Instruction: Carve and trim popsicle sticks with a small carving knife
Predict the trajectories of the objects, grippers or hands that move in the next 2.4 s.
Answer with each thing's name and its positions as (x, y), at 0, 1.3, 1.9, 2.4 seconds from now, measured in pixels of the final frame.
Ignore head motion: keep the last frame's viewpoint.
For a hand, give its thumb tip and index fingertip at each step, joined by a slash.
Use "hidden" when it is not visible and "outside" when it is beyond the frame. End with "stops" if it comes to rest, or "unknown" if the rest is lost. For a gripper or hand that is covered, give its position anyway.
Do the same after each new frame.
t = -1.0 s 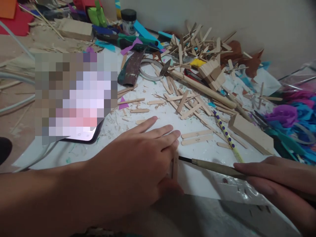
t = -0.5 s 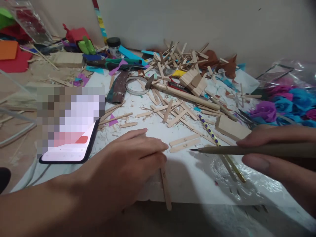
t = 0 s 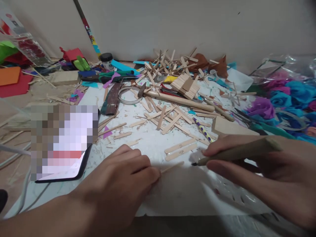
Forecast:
small carving knife: hidden (244, 177) (229, 184) (224, 193)
wooden popsicle stick: (163, 170) (171, 184) (178, 183) (178, 183)
left hand: (151, 177)/(161, 184) (164, 200)/(157, 205) (168, 212)/(177, 203) (167, 215)/(176, 204)

